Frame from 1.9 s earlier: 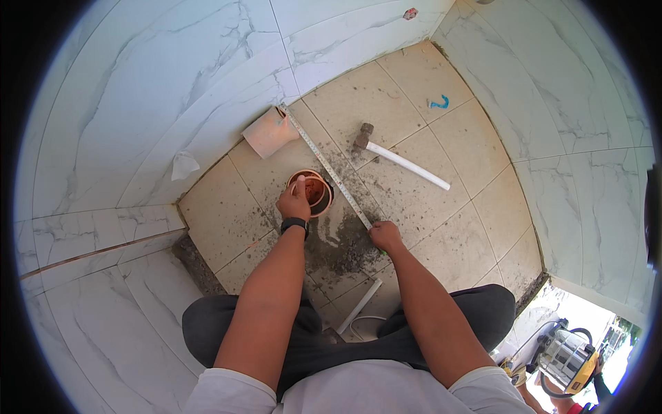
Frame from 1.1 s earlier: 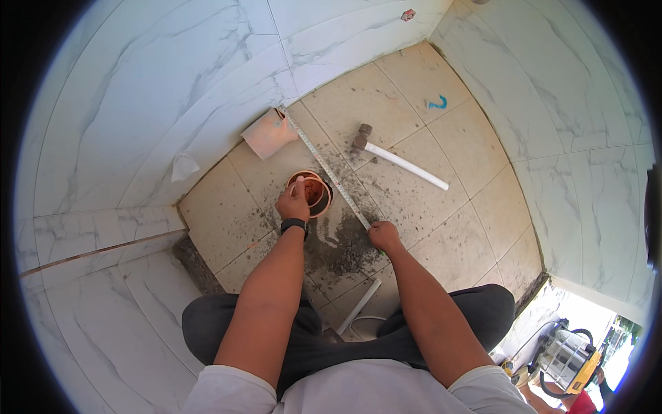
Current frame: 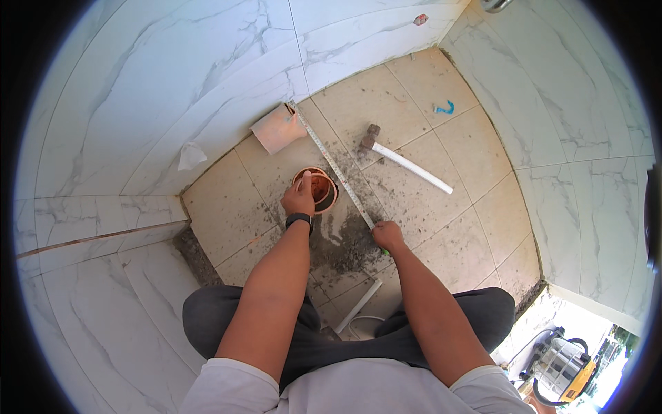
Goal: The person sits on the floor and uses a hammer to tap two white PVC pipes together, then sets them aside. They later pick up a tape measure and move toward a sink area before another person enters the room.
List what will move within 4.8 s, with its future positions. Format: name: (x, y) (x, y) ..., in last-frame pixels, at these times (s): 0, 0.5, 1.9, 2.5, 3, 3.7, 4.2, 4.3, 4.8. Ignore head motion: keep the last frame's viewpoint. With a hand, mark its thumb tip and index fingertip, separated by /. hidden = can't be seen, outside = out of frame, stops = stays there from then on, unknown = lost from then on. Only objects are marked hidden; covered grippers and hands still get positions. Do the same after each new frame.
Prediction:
short orange PVC pipe ring: (313, 187) (314, 187) (315, 190) (314, 187) (315, 187) (316, 187) (315, 184) (306, 179) (273, 96)
green tape measure: (376, 234) (378, 238) (382, 241) (383, 239) (384, 240) (383, 241) (382, 241) (382, 242) (366, 215)
left hand: (310, 172)/(303, 180) (309, 172)/(301, 180) (311, 175)/(301, 186) (311, 173)/(301, 182) (310, 172)/(302, 182) (311, 173)/(302, 182) (303, 167)/(298, 178) (288, 159)/(290, 170) (255, 63)/(251, 78)
right hand: (375, 230)/(373, 230) (374, 230)/(372, 230) (373, 231)/(375, 231) (373, 229)/(374, 229) (374, 227)/(374, 228) (375, 227)/(374, 228) (374, 227)/(374, 228) (374, 225)/(373, 226) (367, 201)/(372, 200)

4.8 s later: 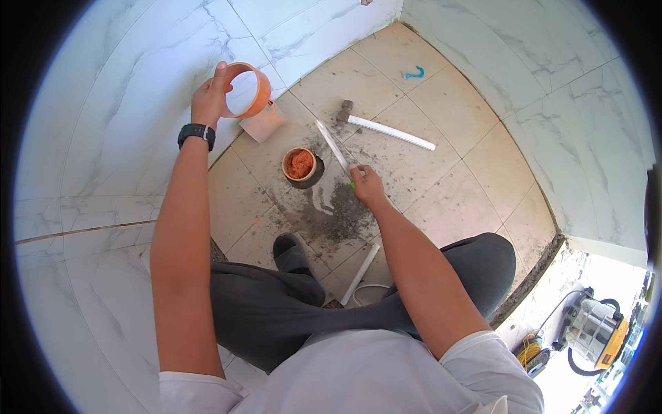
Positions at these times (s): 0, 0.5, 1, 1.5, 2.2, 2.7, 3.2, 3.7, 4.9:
short orange PVC pipe ring: (244, 90) (235, 164) (257, 158) (265, 157) (269, 161) (265, 170) (265, 162) (311, 168) (235, 186)
green tape measure: (354, 183) (376, 147) hidden hidden hidden hidden hidden (332, 132) (256, 168)
left hand: (223, 67)/(226, 81) (239, 134)/(225, 150) (264, 134)/(255, 141) (261, 138)/(259, 144) (264, 146)/(263, 140) (262, 166)/(258, 148) (274, 150)/(265, 131) (311, 136)/(325, 135) (266, 171)/(242, 174)
right hand: (350, 168)/(359, 169) (373, 164)/(374, 151) (383, 228)/(385, 218) (386, 199)/(390, 187) (380, 197)/(384, 183) (377, 192)/(381, 179) (341, 161)/(341, 144) (322, 152)/(323, 111) (396, 155)/(402, 148)

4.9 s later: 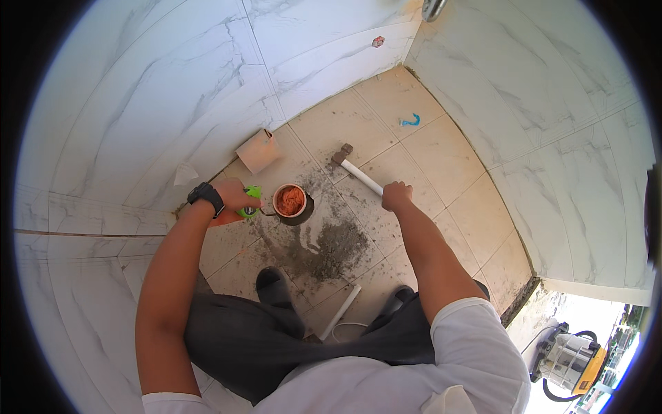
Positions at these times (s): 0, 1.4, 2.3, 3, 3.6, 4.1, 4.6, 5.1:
short orange PVC pipe ring: (228, 216) (218, 209) (205, 253) stops
green tape measure: (250, 201) (237, 186) (228, 255) stops
hammer with white handle: (366, 180) (352, 297) (360, 309) (316, 240) (356, 217) stops
thin white PVC pipe with nail: (341, 313) (341, 313) (340, 323) (285, 247) (286, 258) (294, 276) stops
left hand: (259, 205)/(235, 204) (249, 192)/(228, 192) (227, 257)/(213, 245) (285, 251)/(283, 234) (286, 271)/(280, 265) (301, 285)/(287, 280) (305, 281)/(292, 275) (305, 280)/(292, 275)
right hand: (383, 199)/(390, 192) (363, 292)/(363, 287) (373, 315)/(369, 308) (310, 262)/(317, 261) (351, 231)/(364, 230) (351, 227)/(355, 218) (351, 221)/(354, 213) (351, 217)/(354, 211)

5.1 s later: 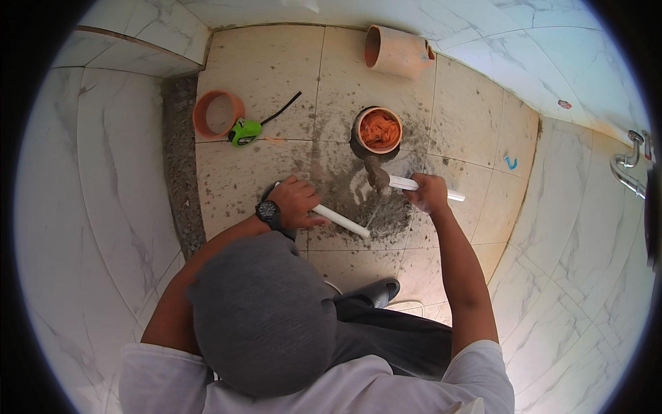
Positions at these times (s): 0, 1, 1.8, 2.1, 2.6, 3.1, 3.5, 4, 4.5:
hammer with white handle: (403, 184) (401, 182) (403, 182) (402, 181) (401, 181) (421, 185) (410, 181) (411, 187) (411, 181)
right hand: (408, 190)/(414, 186) (406, 190)/(413, 188) (406, 189)/(414, 187) (406, 190)/(413, 188) (405, 188)/(413, 185) (419, 191)/(428, 190) (413, 188)/(421, 186) stops

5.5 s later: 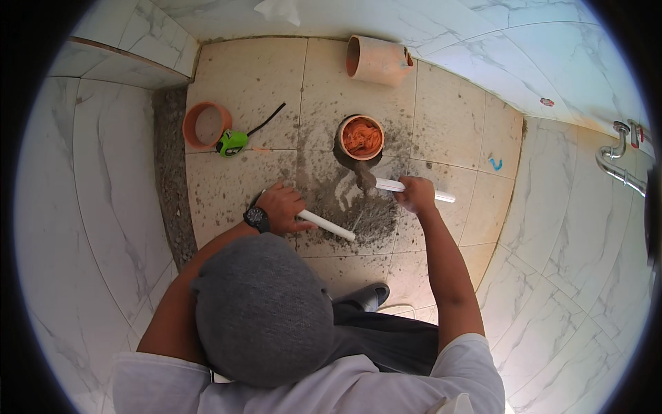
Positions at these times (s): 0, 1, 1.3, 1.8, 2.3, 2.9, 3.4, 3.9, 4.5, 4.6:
hammer with white handle: (391, 185) (398, 183) (399, 183) (412, 191) (422, 194) (409, 189) (411, 186) (411, 176) (395, 185) (395, 187)
thin white PVC pipe with nail: (316, 220) (315, 220) (316, 220) (318, 217) (331, 174) (340, 166) (349, 160) stops
left hand: (313, 227)/(295, 211) (314, 228)/(295, 212) (313, 228)/(295, 212) (317, 220)/(300, 207) (319, 184)/(301, 189) (333, 171)/(306, 181) (342, 163)/(311, 171) (343, 163)/(310, 173) (337, 166)/(306, 174) (337, 166)/(306, 174)
right hand: (397, 194)/(404, 189) (404, 189)/(411, 186) (405, 190)/(412, 186) (409, 195)/(419, 196) (413, 202)/(411, 217) (400, 196)/(398, 211) (404, 190)/(401, 209) (403, 181)/(401, 201) (388, 188)/(390, 206) (390, 189)/(392, 207)

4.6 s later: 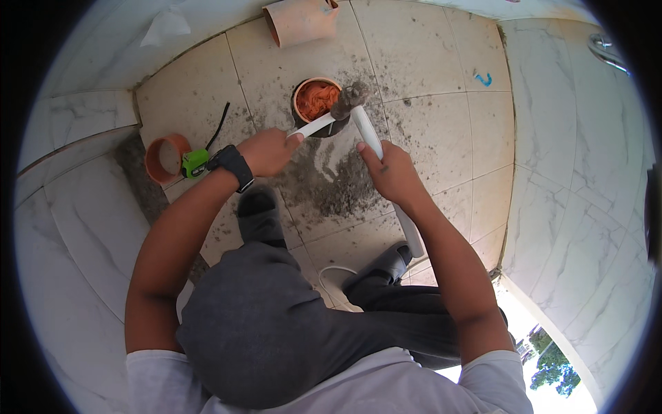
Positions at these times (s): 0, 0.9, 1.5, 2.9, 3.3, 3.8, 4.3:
hammer with white handle: (370, 138) (377, 130) (382, 138) (373, 137) (384, 116) (376, 119) (378, 126)
left hand: (302, 138)/(276, 159) (301, 142)/(275, 160) (289, 143)/(267, 163) (302, 143)/(273, 162) (301, 136)/(270, 157) (303, 135)/(273, 156) (306, 130)/(274, 154)
right hand: (364, 141)/(376, 160) (368, 144)/(378, 160) (374, 144)/(382, 166) (366, 146)/(375, 167) (377, 124)/(382, 152) (365, 129)/(376, 152) (370, 130)/(380, 156)

